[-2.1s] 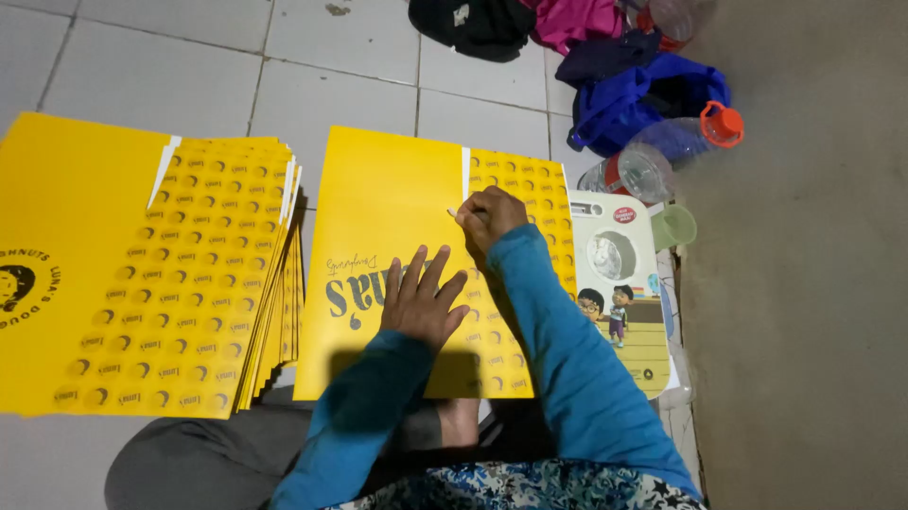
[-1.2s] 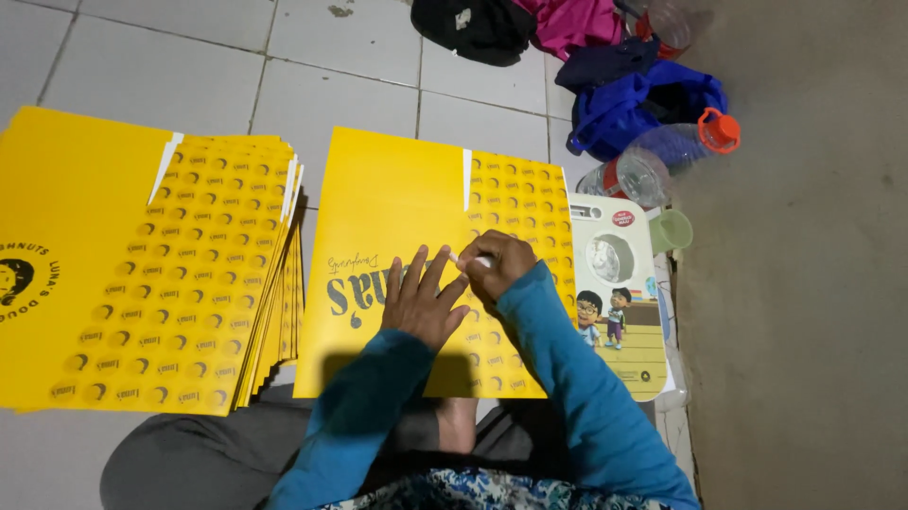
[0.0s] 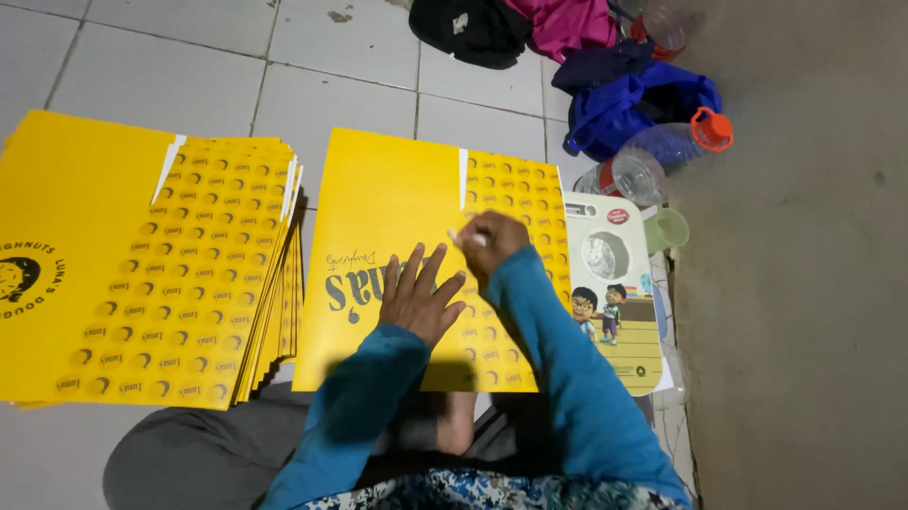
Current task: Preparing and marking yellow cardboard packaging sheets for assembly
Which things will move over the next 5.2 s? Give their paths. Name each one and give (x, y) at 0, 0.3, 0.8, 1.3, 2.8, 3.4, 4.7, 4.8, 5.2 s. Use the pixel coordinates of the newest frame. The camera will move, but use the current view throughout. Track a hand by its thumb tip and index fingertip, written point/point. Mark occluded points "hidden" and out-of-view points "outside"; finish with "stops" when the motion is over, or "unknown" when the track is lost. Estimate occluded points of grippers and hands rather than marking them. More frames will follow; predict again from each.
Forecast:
yellow Luna's cardboard sheet: (437, 264) (437, 264) (437, 264) (438, 265) (477, 74) (438, 125) stops
crumpled white tissue: (470, 238) (521, 221) (648, 297) (612, 275) hidden hidden (615, 266) (617, 238) (591, 255)
left hand: (463, 302)/(459, 279) (461, 301)/(457, 274) (426, 289)/(427, 262) (327, 362)/(293, 330) (380, 123)/(365, 111) (375, 136)/(351, 123) (268, 369)/(289, 404) (251, 372)/(274, 379) (182, 384)/(155, 369)
right hand: (460, 246)/(459, 247) (511, 206)/(526, 188) (637, 290)/(654, 269) (575, 365)/(591, 332) (574, 140)/(580, 125) (579, 151)/(582, 134) (631, 296)/(629, 282) (626, 263)/(625, 245) (574, 268)/(575, 248)

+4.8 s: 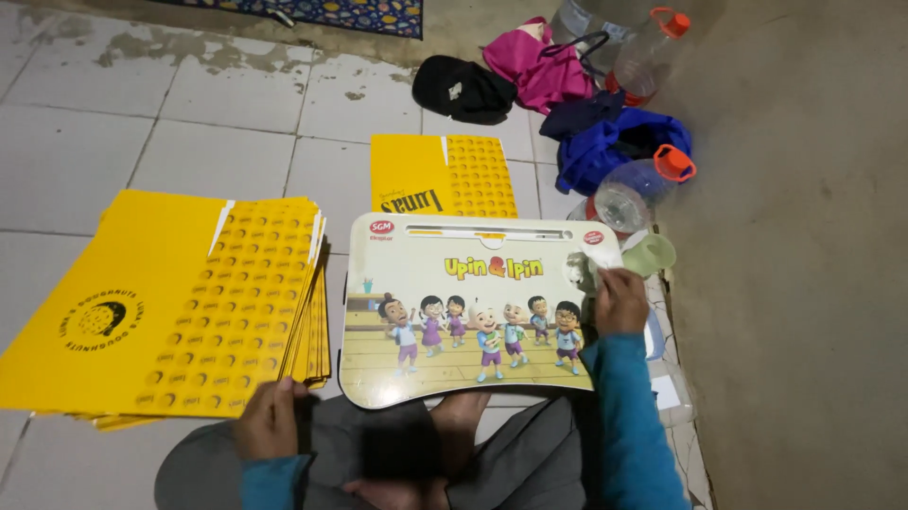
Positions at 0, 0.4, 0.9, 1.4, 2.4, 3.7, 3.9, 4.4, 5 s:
yellow Luna's cardboard sheet: (166, 302) (166, 302) (199, 305) (198, 300) (60, 193) (445, 304) (428, 300) (414, 300) (417, 301)
crumpled white tissue: (602, 264) (577, 279) (590, 271) stops
small thin glue brush: (659, 412) (659, 412) (659, 412) (659, 412) (659, 412) (659, 412) (659, 412) (654, 410) (692, 389)
left hand: (285, 384)/(304, 392) (231, 397)/(210, 384) (203, 401)/(168, 409) (243, 392)/(241, 369) outside (457, 403)/(456, 389) (447, 396)/(447, 386) (454, 392)/(444, 369) (458, 392)/(448, 368)
right hand: (604, 284)/(601, 268) (553, 288)/(554, 271) (267, 396)/(293, 356) (273, 379)/(299, 344) (361, 347)/(374, 294) (549, 409)/(551, 387) (680, 392)/(686, 382) (662, 429)/(660, 423) (695, 401)/(698, 395)

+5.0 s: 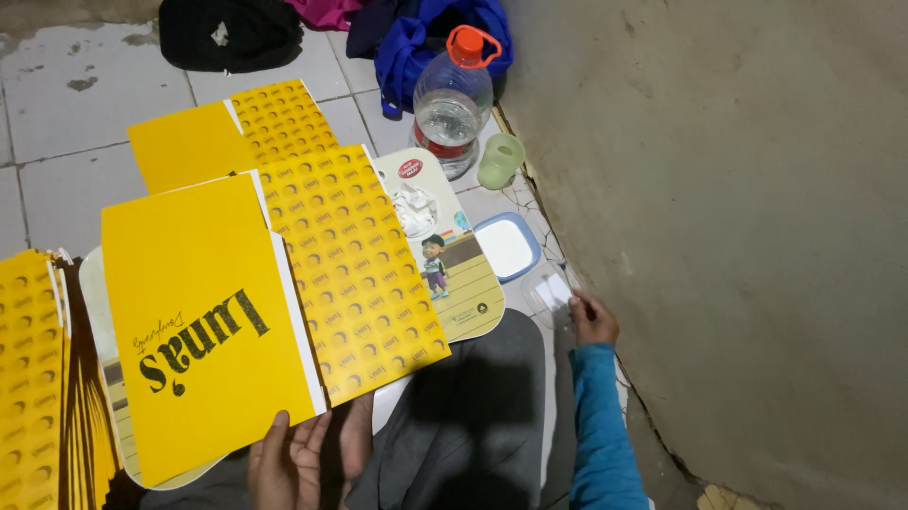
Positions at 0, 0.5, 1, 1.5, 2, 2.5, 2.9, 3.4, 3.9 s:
yellow Luna's cardboard sheet: (270, 305) (276, 310) (275, 310) (277, 311) (278, 309) (280, 309) (276, 315) (294, 305) (290, 312)
small thin glue brush: (567, 288) (523, 254) (523, 256) (523, 255) (513, 259) (516, 263) (538, 255) (387, 285) (317, 277)
left hand: (285, 415)/(274, 389) (278, 423)/(273, 393) (277, 424)/(268, 393) (278, 424)/(270, 391) (281, 422)/(271, 392) (287, 417)/(281, 388) (299, 416)/(282, 391) outside/(316, 438) (251, 462)/(297, 430)
right hand: (572, 299)/(574, 291) (539, 260)/(536, 254) (539, 261)/(537, 258) (538, 261)/(535, 255) (529, 264)/(525, 261) (535, 269)/(530, 266) (557, 265)/(555, 262) (418, 280)/(419, 272) (345, 264)/(343, 259)

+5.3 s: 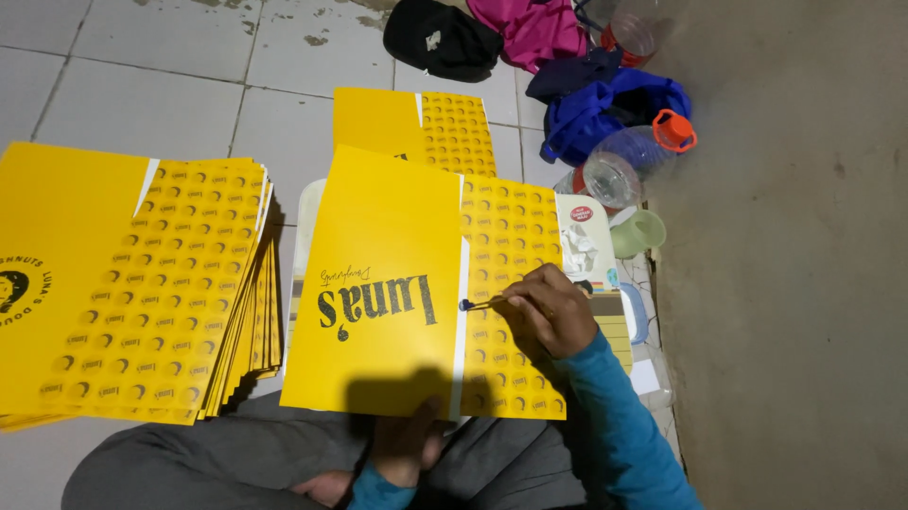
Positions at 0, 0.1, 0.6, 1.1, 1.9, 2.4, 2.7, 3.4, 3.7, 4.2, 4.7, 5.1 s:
small thin glue brush: (484, 303) (482, 291) (484, 280) (530, 272) (506, 261) (491, 258) (486, 244) (490, 239) (491, 308) (663, 295) (626, 322) (637, 320)
left hand: (437, 396)/(431, 423) (433, 399)/(432, 416) (430, 403)/(432, 410) (425, 472)/(423, 466) (437, 383)/(456, 377) (441, 386)/(446, 378) (435, 386)/(434, 369) (434, 386)/(444, 378) (430, 387)/(440, 374) (421, 385)/(426, 360) (413, 382)/(405, 360) (426, 377)/(432, 366)
right hand: (513, 297)/(506, 285) (510, 285)/(506, 276) (511, 278)/(501, 273) (563, 275)/(563, 266) (542, 261)/(538, 255) (524, 259)/(518, 252) (514, 248)/(506, 244) (512, 238)/(504, 237) (524, 297)/(515, 298) (692, 309)/(688, 308) (635, 325)/(632, 318) (652, 324)/(651, 321)

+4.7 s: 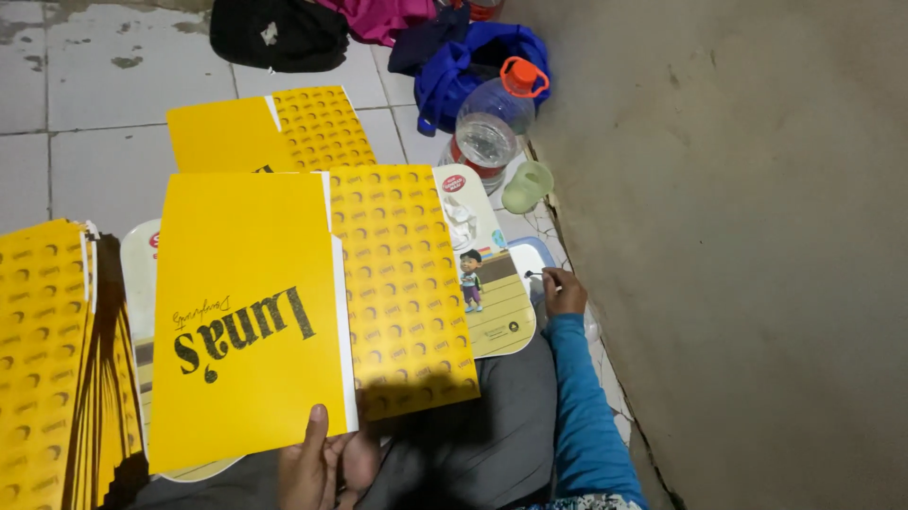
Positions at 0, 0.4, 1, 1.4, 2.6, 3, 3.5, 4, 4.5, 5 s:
small thin glue brush: (539, 275) (548, 270) (543, 279) (514, 285) (358, 371) (355, 311) (349, 307) (354, 332) (345, 256) (563, 256)
left hand: (318, 409)/(311, 386) (320, 402)/(335, 385) (321, 405)/(322, 380) (337, 400)/(352, 383) (335, 402)/(362, 383) (331, 404)/(371, 393) (334, 404)/(369, 391) (341, 402)/(369, 386) (332, 405)/(366, 393) (265, 498)/(334, 440)
right hand: (548, 275)/(544, 269) (562, 270)/(561, 267) (564, 277)/(561, 278) (540, 274)/(534, 278) (385, 364)/(377, 359) (381, 313)/(377, 309) (369, 304)/(366, 307) (375, 326)/(370, 322) (360, 257)/(360, 256) (590, 268)/(587, 266)

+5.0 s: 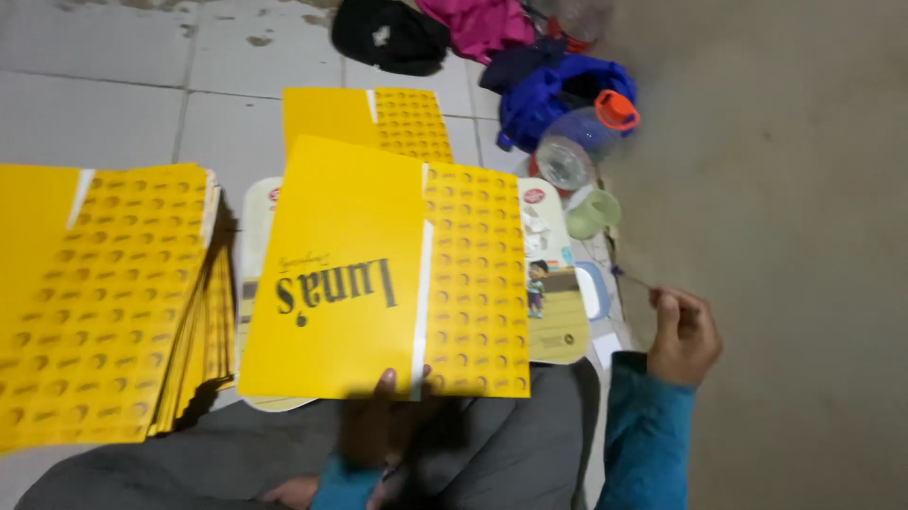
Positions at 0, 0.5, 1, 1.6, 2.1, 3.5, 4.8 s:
small thin glue brush: (634, 279) (594, 305) (600, 302) (584, 315) (595, 303) (531, 333) (431, 325)
left hand: (312, 447)/(377, 411) (383, 373)/(388, 356) (384, 371)/(387, 352) (388, 370)/(385, 344) (388, 371)/(390, 354) (411, 406)/(421, 396) (395, 379)/(407, 368)
right hand: (661, 294)/(656, 292) (602, 308)/(600, 303) (612, 305)/(611, 301) (586, 310)/(584, 308) (615, 306)/(610, 304) (575, 323)/(566, 324) (453, 319)/(455, 317)

